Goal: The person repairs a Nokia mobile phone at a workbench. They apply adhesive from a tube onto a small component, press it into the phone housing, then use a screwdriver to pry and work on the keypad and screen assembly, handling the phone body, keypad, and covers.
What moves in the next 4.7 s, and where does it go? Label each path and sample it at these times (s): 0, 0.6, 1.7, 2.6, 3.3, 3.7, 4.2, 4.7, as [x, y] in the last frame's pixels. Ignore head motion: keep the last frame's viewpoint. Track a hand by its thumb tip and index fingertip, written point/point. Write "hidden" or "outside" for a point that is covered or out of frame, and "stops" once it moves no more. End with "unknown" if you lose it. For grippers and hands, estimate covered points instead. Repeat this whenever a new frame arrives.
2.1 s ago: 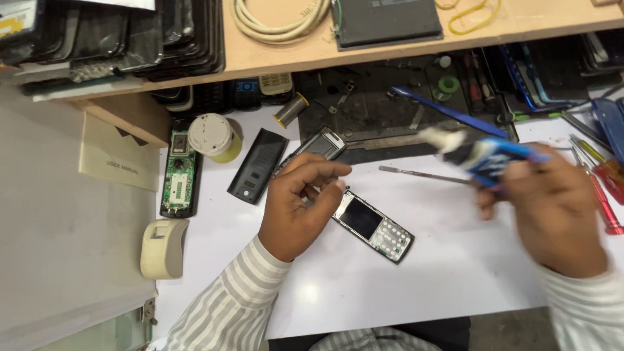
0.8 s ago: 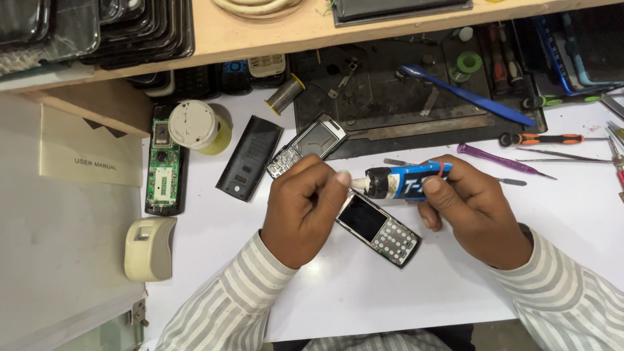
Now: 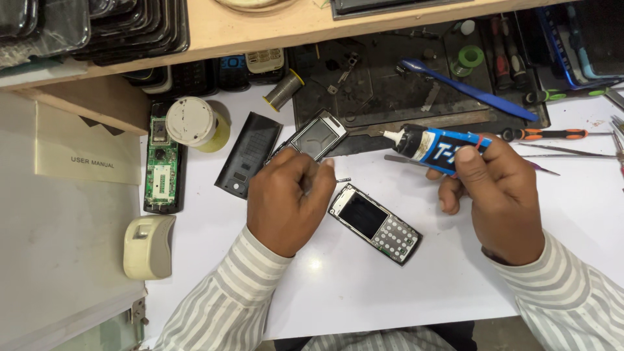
blue adhesive tube: [439, 149] [432, 162] [431, 177] [435, 183] [438, 189] stops
small square navigation button: hidden [343, 173] [359, 189] stops
left hand: [327, 165]/[312, 184] [344, 184]/[347, 158] [355, 201]/[357, 177] [357, 203]/[363, 174] stops
right hand: [466, 153]/[447, 157] [451, 172]/[440, 166] [445, 189]/[436, 180] [446, 193]/[441, 189] [446, 200]/[442, 191] [443, 199]/[440, 191] [443, 202]/[441, 195] [440, 199]/[439, 190]

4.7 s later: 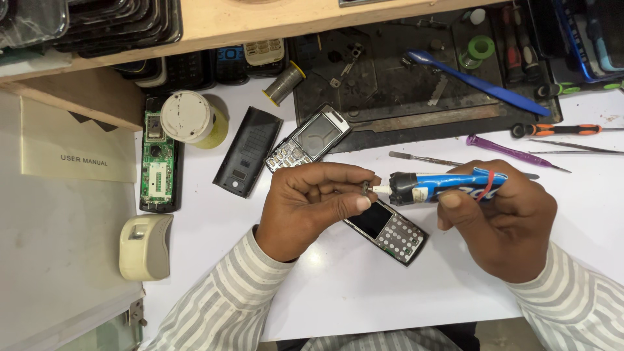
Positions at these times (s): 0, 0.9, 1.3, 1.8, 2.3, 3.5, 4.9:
blue adhesive tube: [444, 186] [444, 184] [448, 182] [442, 188] [441, 190] [443, 182] [414, 170]
small square navigation button: [367, 186] [366, 187] [363, 186] [365, 189] [363, 190] [362, 188] [343, 163]
left hand: [362, 204]/[369, 174] [360, 204]/[367, 175] [358, 202]/[365, 174] [359, 205]/[366, 174] [357, 206]/[364, 174] [357, 203]/[364, 173] [330, 166]/[345, 150]
right hand: [450, 197]/[448, 187] [448, 196]/[448, 188] [455, 193]/[453, 187] [448, 200]/[444, 190] [446, 201]/[443, 191] [452, 193]/[445, 186] [427, 174]/[438, 145]

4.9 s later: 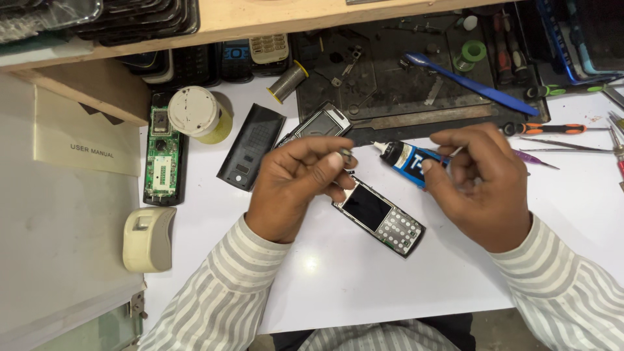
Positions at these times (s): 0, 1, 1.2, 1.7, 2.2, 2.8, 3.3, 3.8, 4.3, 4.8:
blue adhesive tube: [414, 163] [402, 168] [402, 168] [402, 168] [402, 168] [402, 168] [402, 168] hidden hidden hidden
small square navigation button: [346, 157] [363, 168] [368, 171] [397, 152] [395, 150] [383, 155] [370, 157] [364, 162] [351, 162] [353, 159]
Nokia front housing with keypad: [312, 135] [312, 135] [312, 135] [312, 141] [311, 141] [338, 133] [347, 136] [353, 141] [354, 145] [357, 139]
left hand: [334, 160]/[347, 145] [352, 173]/[367, 158] [355, 176]/[363, 151] [309, 165]/[285, 122] [305, 171]/[291, 150] [309, 147]/[333, 146] [338, 173]/[341, 153] [342, 176]/[348, 156] [344, 177]/[351, 163] [342, 174]/[351, 158]
right hand: [426, 168]/[435, 140] [366, 181]/[377, 162] [374, 183]/[383, 164] [398, 164]/[413, 148] [397, 163]/[410, 147] [384, 167]/[397, 152] [372, 170]/[384, 158] [367, 173]/[379, 160] [361, 175]/[370, 156] [376, 166]/[371, 146]

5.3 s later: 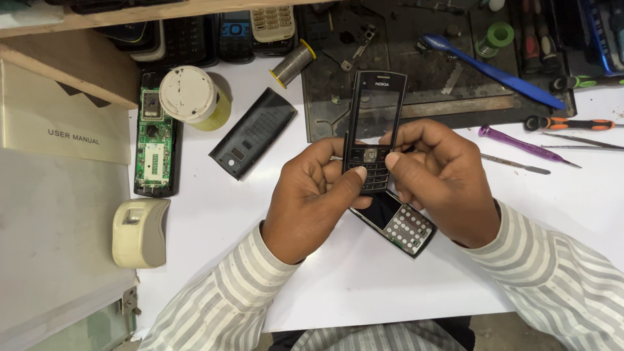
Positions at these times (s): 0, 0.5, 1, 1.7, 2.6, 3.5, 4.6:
small square navigation button: [370, 155] [365, 161] [361, 165] hidden hidden hidden hidden
Nokia front housing with keypad: [373, 133] [368, 138] [363, 143] [361, 147] [364, 146] [301, 103] [330, 128]
left hand: [359, 172]/[367, 156] [362, 167]/[368, 160] [360, 168]/[369, 165] [364, 172]/[370, 170] [365, 170]/[374, 164] [303, 127]/[301, 112] [340, 150]/[319, 115]
right hand: [392, 160]/[387, 148] [402, 154]/[386, 156] [396, 158]/[384, 160] [392, 168]/[382, 165] [384, 170]/[382, 163] [396, 159]/[387, 146] [427, 159]/[439, 113]

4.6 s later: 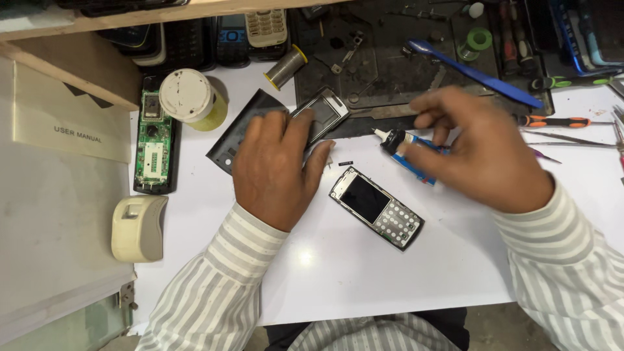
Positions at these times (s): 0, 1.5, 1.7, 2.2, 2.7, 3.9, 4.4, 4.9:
blue adhesive tube: [414, 155] [298, 145] [312, 160] [337, 167] [340, 175] [340, 176] [340, 176] [335, 171]
small white tube cap: [329, 159] hidden [377, 128] [418, 119] [399, 137] [400, 138] [376, 154] [375, 154]
left hand: [327, 145]/[307, 112] [267, 113]/[297, 99] [300, 121]/[332, 119] [367, 176]/[361, 129] [373, 185]/[366, 135] [374, 187]/[367, 138] [371, 186]/[364, 136] [362, 184]/[348, 131]
right hand: [408, 154]/[418, 111] [343, 174]/[340, 153] [380, 140]/[376, 113] [417, 132]/[412, 118] [405, 147]/[395, 127] [403, 148]/[396, 129] [380, 164]/[374, 152] [378, 164]/[376, 153]

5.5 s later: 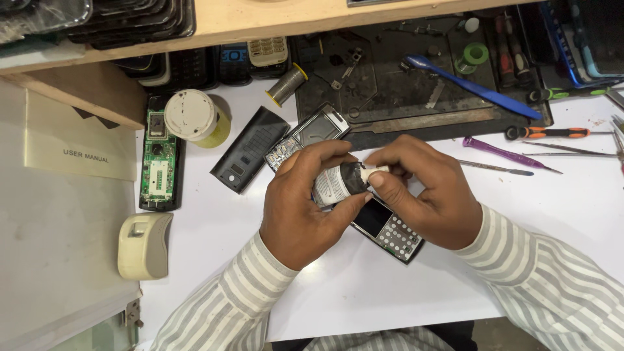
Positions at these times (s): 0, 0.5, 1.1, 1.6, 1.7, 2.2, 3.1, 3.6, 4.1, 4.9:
blue adhesive tube: [337, 183] [393, 132] hidden hidden hidden hidden hidden hidden hidden hidden
small white tube cap: [376, 173] [461, 133] hidden hidden hidden hidden hidden hidden hidden hidden
Nokia front housing with keypad: [308, 137] [308, 137] [308, 137] [308, 137] [308, 137] [308, 137] [310, 140] [295, 117] [306, 127] [351, 130]
phone body with screen: [383, 225] [383, 225] [383, 225] [383, 225] [383, 225] [383, 221] [416, 186] stops
left hand: [365, 201]/[343, 147] [348, 183]/[307, 119] [348, 188]/[340, 166] [325, 179]/[323, 156] [323, 177]/[320, 154] [294, 160]/[285, 135] [309, 169]/[286, 144] [301, 150]/[265, 131] [311, 158]/[274, 132] [326, 154]/[345, 142]
right hand: [373, 178]/[373, 169] [469, 129]/[464, 126] outside [584, 89]/outside [508, 152]/[552, 99] [385, 250]/[395, 190] [406, 207]/[417, 153] [403, 174]/[412, 141] [405, 170]/[412, 141] [416, 162]/[424, 126]

